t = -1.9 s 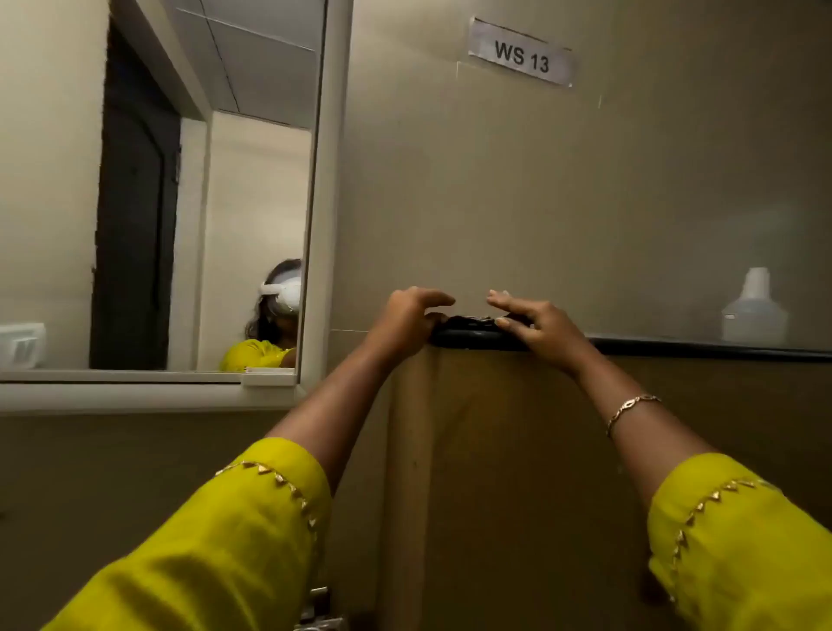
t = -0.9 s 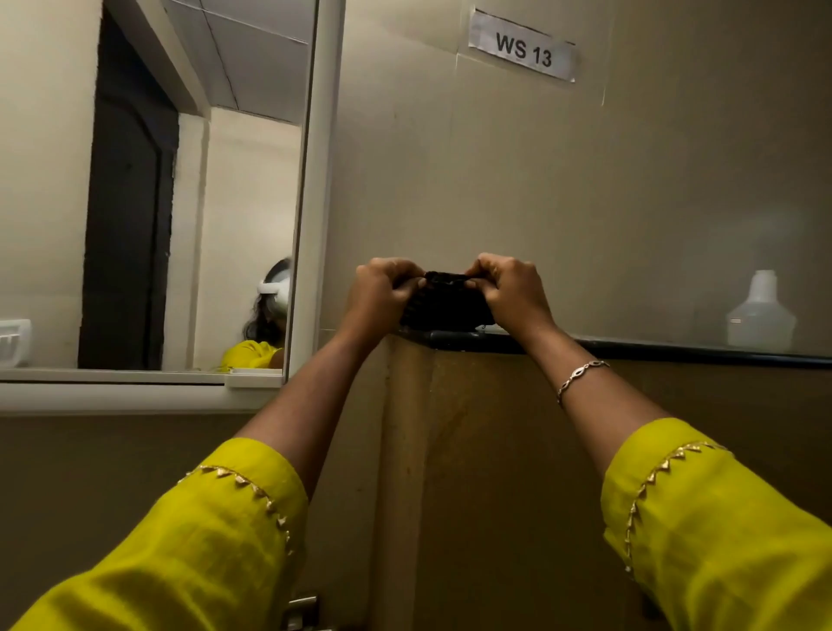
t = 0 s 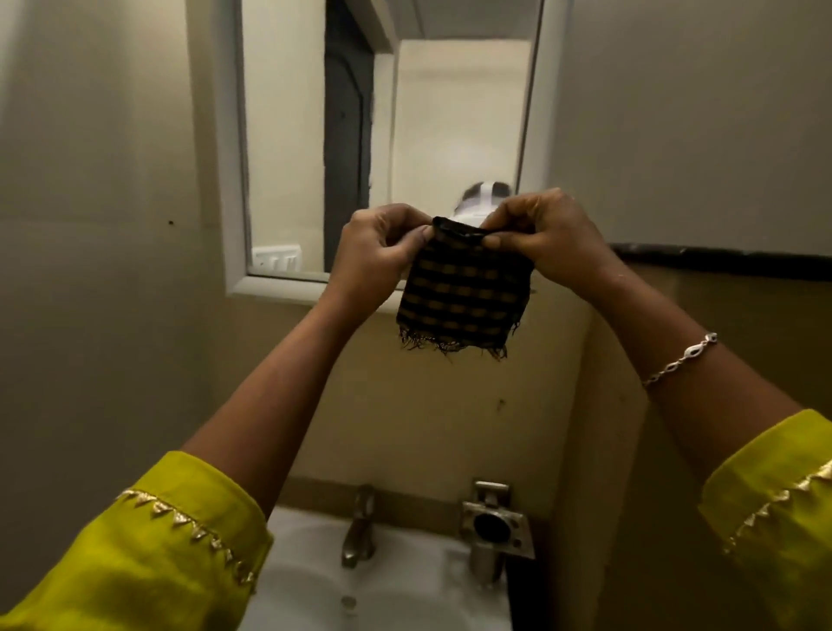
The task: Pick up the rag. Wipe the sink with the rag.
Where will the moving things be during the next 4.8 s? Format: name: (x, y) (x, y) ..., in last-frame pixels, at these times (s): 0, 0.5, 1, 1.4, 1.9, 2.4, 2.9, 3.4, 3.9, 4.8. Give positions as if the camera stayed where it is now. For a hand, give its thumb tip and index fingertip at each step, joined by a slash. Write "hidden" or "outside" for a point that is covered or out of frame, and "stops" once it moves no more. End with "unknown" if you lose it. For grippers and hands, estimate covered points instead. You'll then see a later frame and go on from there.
dark checkered rag: (463, 289) (326, 461) (270, 629) outside (289, 533) (303, 562) (307, 563) (290, 541) (245, 537) (311, 559)
left hand: (428, 229)/(441, 228) (315, 391)/(322, 397) (240, 557)/(243, 562) outside outside outside outside outside/(135, 630) outside/(137, 628) outside/(139, 626)
right hand: (483, 236)/(476, 234) (337, 459)/(334, 446) (271, 609)/(257, 610) outside (295, 556)/(287, 530) (271, 596)/(293, 546) (276, 586)/(298, 549) (251, 554)/(277, 530) (212, 550)/(229, 519) (279, 581)/(303, 540)

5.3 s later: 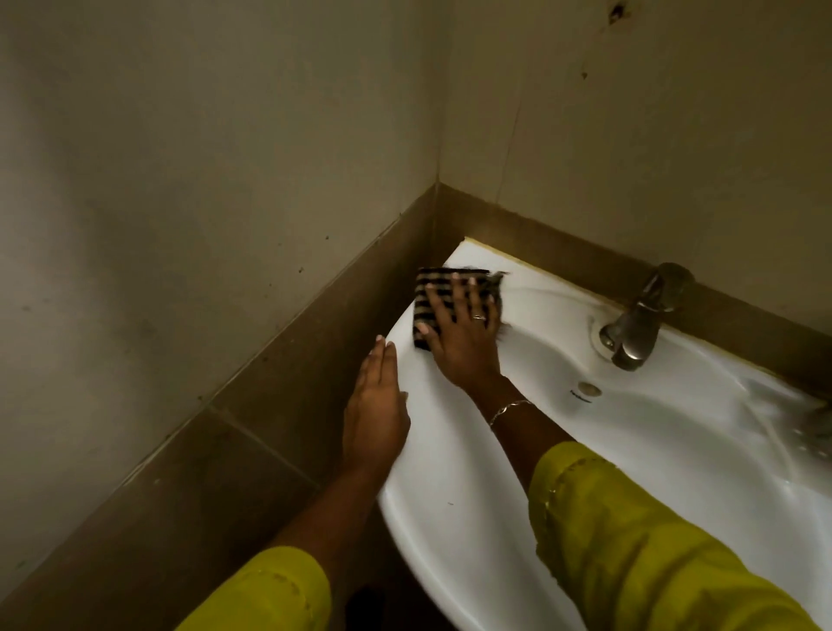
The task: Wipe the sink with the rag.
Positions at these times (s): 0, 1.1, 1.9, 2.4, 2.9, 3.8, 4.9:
dark checkered rag: (456, 307) (395, 371) (402, 457) (449, 540) (505, 618) outside (810, 571)
left hand: (401, 380)/(382, 330) (340, 374)/(365, 375) (413, 408)/(374, 385) (441, 445)/(388, 399) (488, 518)/(443, 474) (488, 528)/(450, 474) (467, 488)/(449, 478)
right hand: (420, 319)/(432, 287) (354, 374)/(377, 327) (355, 468)/(378, 405) (401, 590)/(388, 525) outside/(458, 585) outside (755, 567)/(826, 516)

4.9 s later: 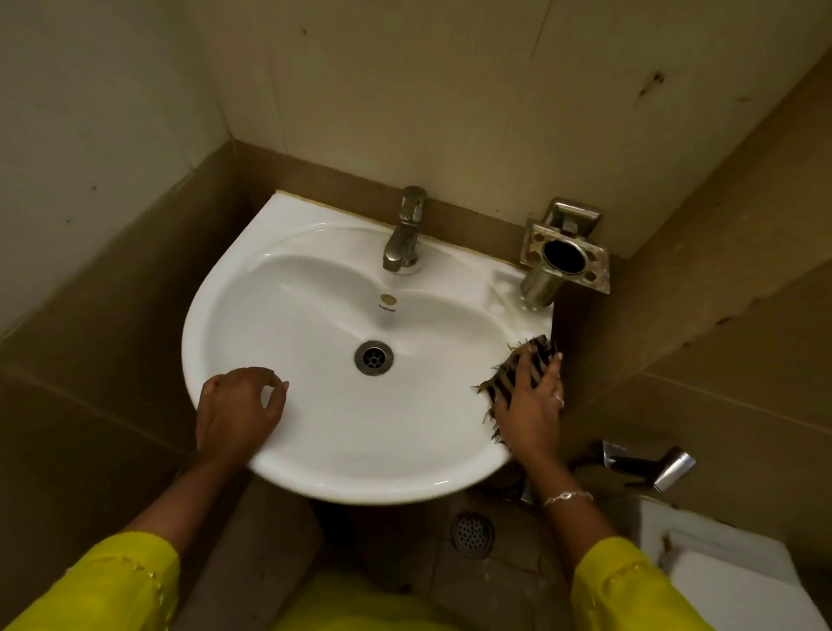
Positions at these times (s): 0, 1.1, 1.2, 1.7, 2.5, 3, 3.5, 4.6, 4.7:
dark checkered rag: (523, 380) (504, 288) (496, 285) (451, 271) (360, 256) (310, 252) (247, 286) (249, 378) (250, 385)
left hand: (281, 384)/(273, 384) (259, 339)/(253, 358) (257, 339)/(252, 357) (251, 333)/(241, 330) (241, 321)/(227, 313) (233, 319)/(213, 310) (228, 320)/(194, 302) (216, 320)/(208, 308) (215, 320)/(216, 309)
right hand: (495, 388)/(529, 343) (483, 280)/(514, 272) (475, 275)/(508, 266) (414, 271)/(438, 255) (348, 278)/(346, 227) (290, 276)/(278, 231) (232, 288)/(223, 260) (212, 400)/(209, 362) (212, 406)/(206, 364)

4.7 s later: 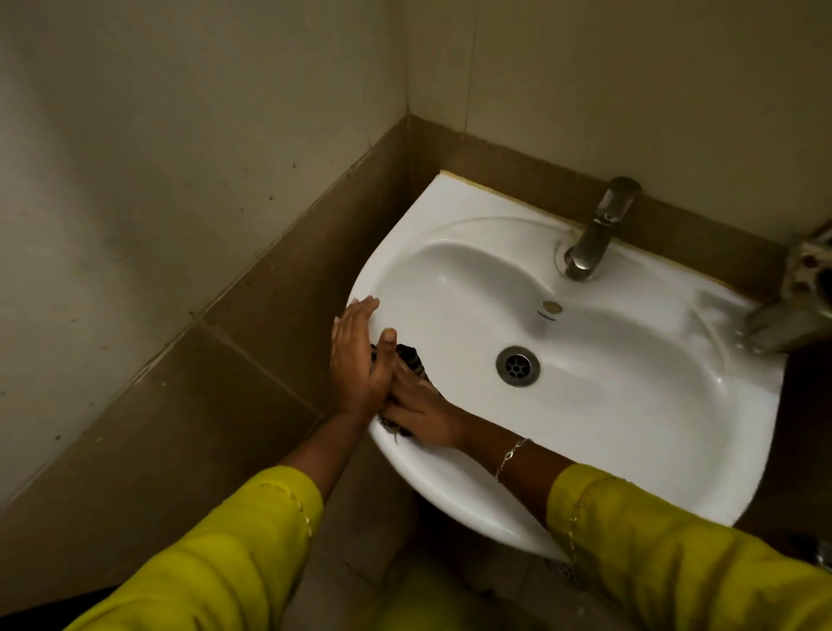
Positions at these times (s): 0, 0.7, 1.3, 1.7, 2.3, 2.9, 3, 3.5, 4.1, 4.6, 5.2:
dark checkered rag: (402, 383) (450, 462) (587, 506) (686, 463) (623, 346) (562, 316) (560, 314) (506, 292) (444, 303) (426, 312) (420, 384)
left hand: (388, 317)/(379, 299) (393, 327)/(385, 311) (385, 332)/(382, 314) (392, 336)/(387, 318) (396, 332)/(390, 317) (397, 330)/(389, 315) (399, 331)/(388, 314) (399, 326)/(392, 310) (393, 320)/(387, 297) (394, 315)/(385, 295) (385, 314)/(380, 296)
right hand: (367, 400)/(362, 352) (425, 489)/(419, 425) (556, 532)/(526, 484) (680, 506)/(608, 460) (633, 377)/(604, 362) (563, 332)/(523, 318) (555, 334)/(519, 316) (500, 311)/(470, 283) (415, 307)/(414, 270) (395, 298)/(408, 264) (377, 390)/(374, 347)

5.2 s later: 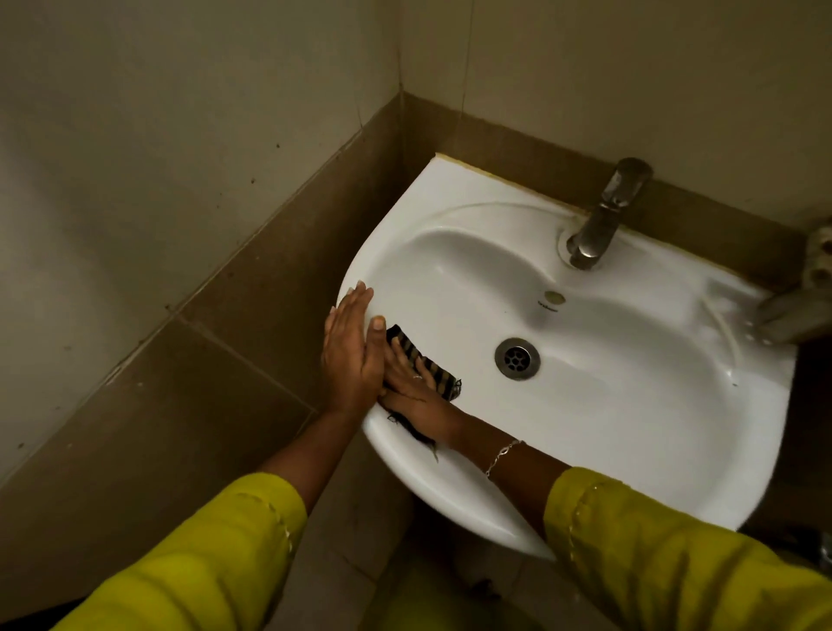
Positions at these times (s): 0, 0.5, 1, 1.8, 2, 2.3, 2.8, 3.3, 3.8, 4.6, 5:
dark checkered rag: (417, 381) (468, 446) (578, 483) (614, 344) (584, 337) (539, 331) (469, 309) (448, 311) (419, 338) (510, 453) (615, 431)
left hand: (379, 308)/(374, 289) (386, 332)/(381, 309) (382, 333)/(378, 313) (387, 335)/(382, 312) (388, 333)/(383, 310) (385, 335)/(382, 311) (387, 327)/(383, 307) (382, 326)/(382, 304) (380, 325)/(381, 304) (374, 330)/(376, 307) (380, 333)/(380, 309)
right hand: (372, 389)/(368, 343) (431, 459)/(413, 419) (543, 501)/(518, 450) (637, 397)/(606, 362) (599, 377)/(565, 343) (519, 340)/(499, 304) (439, 319)/(439, 292) (426, 301)/(449, 277) (390, 344)/(393, 301) (484, 468)/(465, 426) (604, 462)/(554, 401)

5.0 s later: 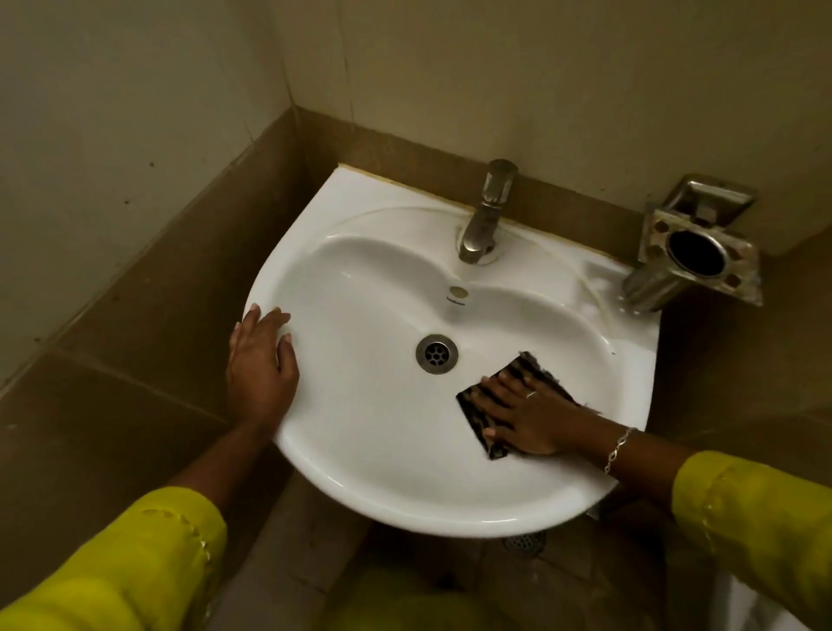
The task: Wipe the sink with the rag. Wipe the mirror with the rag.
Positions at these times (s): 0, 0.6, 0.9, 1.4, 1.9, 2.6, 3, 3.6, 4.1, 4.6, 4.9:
dark checkered rag: (515, 405) (475, 331) (427, 325) (390, 380) (474, 370) (515, 383) (509, 382) (391, 417) (327, 269) outside hidden
left hand: (283, 339)/(285, 316) (286, 334)/(287, 313) (286, 334)/(288, 314) (281, 339)/(284, 316) (280, 337)/(284, 315) (286, 338)/(286, 315) (283, 339)/(284, 315) (316, 332)/(308, 316) (294, 123)/(280, 64) unknown
right hand: (499, 433)/(468, 386) (462, 346)/(453, 325) (405, 342)/(405, 320) (357, 403)/(344, 363) (446, 386)/(443, 375) (463, 404)/(477, 359) (486, 420)/(475, 403) (385, 404)/(373, 389) (335, 222)/(309, 219) outside unknown

